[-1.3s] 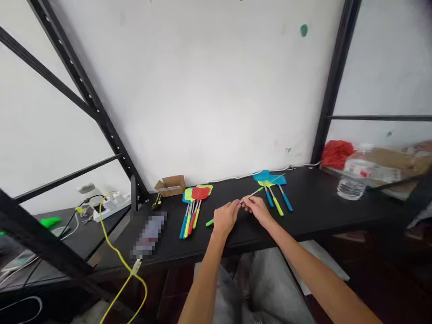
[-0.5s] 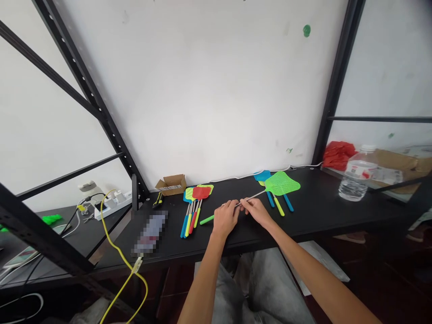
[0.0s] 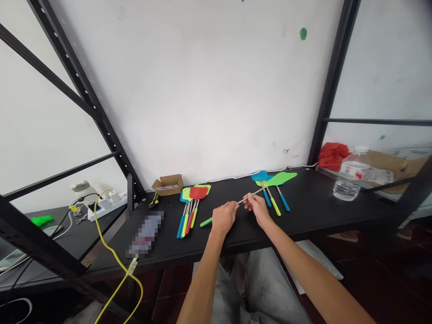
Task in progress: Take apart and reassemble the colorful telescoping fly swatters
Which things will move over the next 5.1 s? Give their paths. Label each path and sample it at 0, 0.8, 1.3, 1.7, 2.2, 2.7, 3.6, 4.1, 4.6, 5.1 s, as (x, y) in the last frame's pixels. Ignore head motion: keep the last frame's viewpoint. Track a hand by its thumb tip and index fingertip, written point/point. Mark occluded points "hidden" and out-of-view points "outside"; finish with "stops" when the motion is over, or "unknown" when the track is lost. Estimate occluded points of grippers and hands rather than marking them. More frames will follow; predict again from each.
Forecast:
green telescoping fly swatter: (250, 196) (249, 197) (249, 194) (247, 196) (253, 192) (257, 214) (257, 212) (266, 210) (265, 206) (237, 207)
left hand: (237, 206)/(236, 207) (233, 207)/(233, 210) (236, 206)/(236, 205) (232, 209)/(232, 208) (235, 211)/(236, 218) (229, 230)/(231, 228) (223, 230)/(223, 227) (219, 229)/(218, 227) (202, 227)/(202, 226) (170, 221)/(171, 220)
right hand: (247, 192)/(244, 198) (237, 202)/(235, 207) (243, 195)/(239, 200) (245, 192)/(241, 197) (256, 185)/(253, 188) (252, 211)/(246, 217) (265, 204)/(262, 210) (283, 199)/(279, 204) (292, 193)/(289, 198) (299, 190)/(293, 193)

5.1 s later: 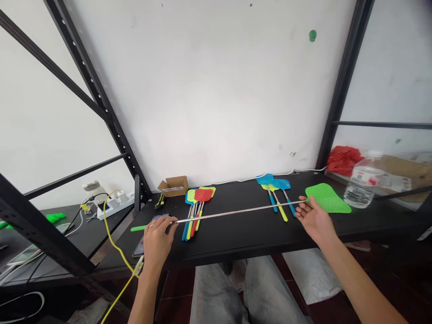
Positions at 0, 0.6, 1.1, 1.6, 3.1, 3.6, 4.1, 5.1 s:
green telescoping fly swatter: (243, 211) (233, 205) (218, 220) (217, 223) (254, 220) (258, 219) (246, 219) (267, 214)
left hand: (176, 223)/(177, 221) (195, 216)/(201, 219) (204, 216)/(211, 223) (208, 220)/(210, 235) (182, 224)/(191, 242) (186, 224)/(189, 241) (200, 221)/(200, 239) (188, 220)/(190, 237)
right hand: (309, 196)/(302, 198) (301, 196)/(296, 201) (286, 201)/(281, 205) (277, 205)/(273, 207) (351, 203)/(346, 209) unknown

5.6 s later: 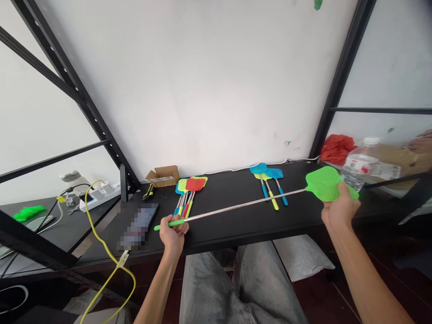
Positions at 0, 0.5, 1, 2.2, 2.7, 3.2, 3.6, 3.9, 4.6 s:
green telescoping fly swatter: (258, 201) (245, 202) (265, 200) (234, 212) (239, 209) (252, 183) (253, 185) (240, 189) (245, 185)
left hand: (175, 215)/(174, 228) (190, 214)/(189, 229) (204, 212)/(197, 230) (208, 216)/(200, 234) (232, 227)/(230, 243) (227, 230)/(229, 236) (196, 220)/(196, 210) (198, 220)/(197, 216) (192, 222)/(196, 217)
right hand: (338, 184)/(344, 186) (295, 186)/(291, 190) (327, 182)/(327, 182) (272, 198)/(265, 202) (236, 215)/(233, 214) (258, 191)/(259, 190) (262, 189)/(264, 184) (258, 194)/(259, 185) (259, 195)/(259, 187)

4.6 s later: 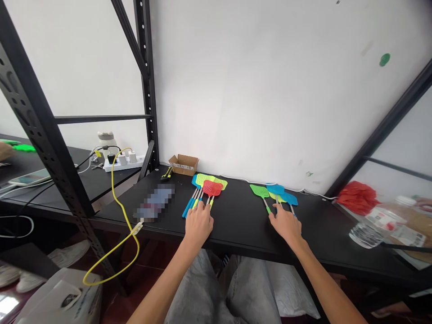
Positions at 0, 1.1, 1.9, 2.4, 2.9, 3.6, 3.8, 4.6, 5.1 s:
yellow telescoping fly swatter: (212, 200) (262, 200) (254, 232) (258, 236) (271, 226) (270, 227) (270, 226) (285, 221) (282, 222)
left hand: (206, 215)/(209, 212) (238, 223)/(237, 228) (254, 241)/(249, 244) (261, 240)/(250, 258) (246, 236)/(236, 245) (250, 234)/(244, 238) (248, 233)/(242, 236) (237, 228)/(237, 228) (241, 230)/(233, 237)
right hand: (273, 213)/(275, 205) (273, 219)/(263, 214) (259, 226)/(251, 232) (269, 221)/(261, 227) (292, 214)/(288, 218) (259, 225)/(249, 231) (266, 221)/(256, 228) (279, 216)/(268, 220) (270, 218)/(259, 225)

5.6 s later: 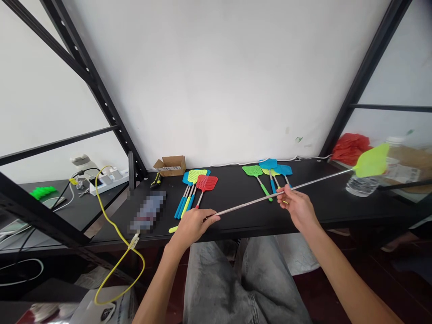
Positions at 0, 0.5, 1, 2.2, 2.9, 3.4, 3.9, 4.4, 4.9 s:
yellow telescoping fly swatter: (278, 193) (272, 192) (244, 200) (210, 195) (216, 201) (229, 202) (238, 200) (254, 198) (262, 199)
left hand: (219, 216)/(214, 223) (200, 204)/(204, 199) (224, 209)/(230, 213) (173, 196)/(176, 201) (145, 198)/(157, 213) (166, 199)/(168, 215) (178, 196)/(182, 215) (171, 200)/(171, 216) (199, 200)/(200, 221)
right hand: (284, 186)/(278, 193) (291, 184)/(284, 188) (272, 192)/(263, 195) (284, 186)/(277, 188) (322, 182)/(301, 183) (326, 183)/(303, 187) (321, 181)/(299, 186) (337, 181)/(315, 187) (313, 182)/(292, 188)

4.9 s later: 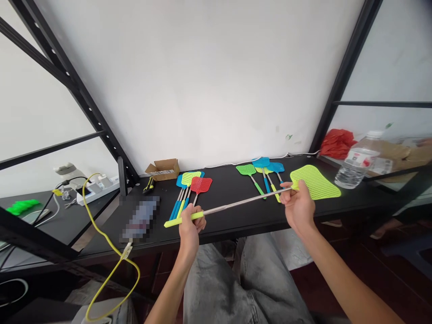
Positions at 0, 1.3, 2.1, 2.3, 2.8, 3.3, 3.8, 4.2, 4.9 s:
yellow telescoping fly swatter: (255, 198) (263, 202) (246, 188) (247, 184) (241, 187) (232, 177) stops
red telescoping fly swatter: (195, 199) (195, 199) (195, 199) (195, 199) (195, 200) (216, 194) (240, 217) (241, 218) (261, 208)
right hand: (303, 179)/(284, 186) (267, 196)/(251, 203) (262, 198)/(261, 192) (259, 197)/(258, 187) (253, 207)/(246, 193) (247, 204)/(243, 200) (245, 204)/(240, 208) (244, 205)/(241, 214) (276, 183)/(275, 188)

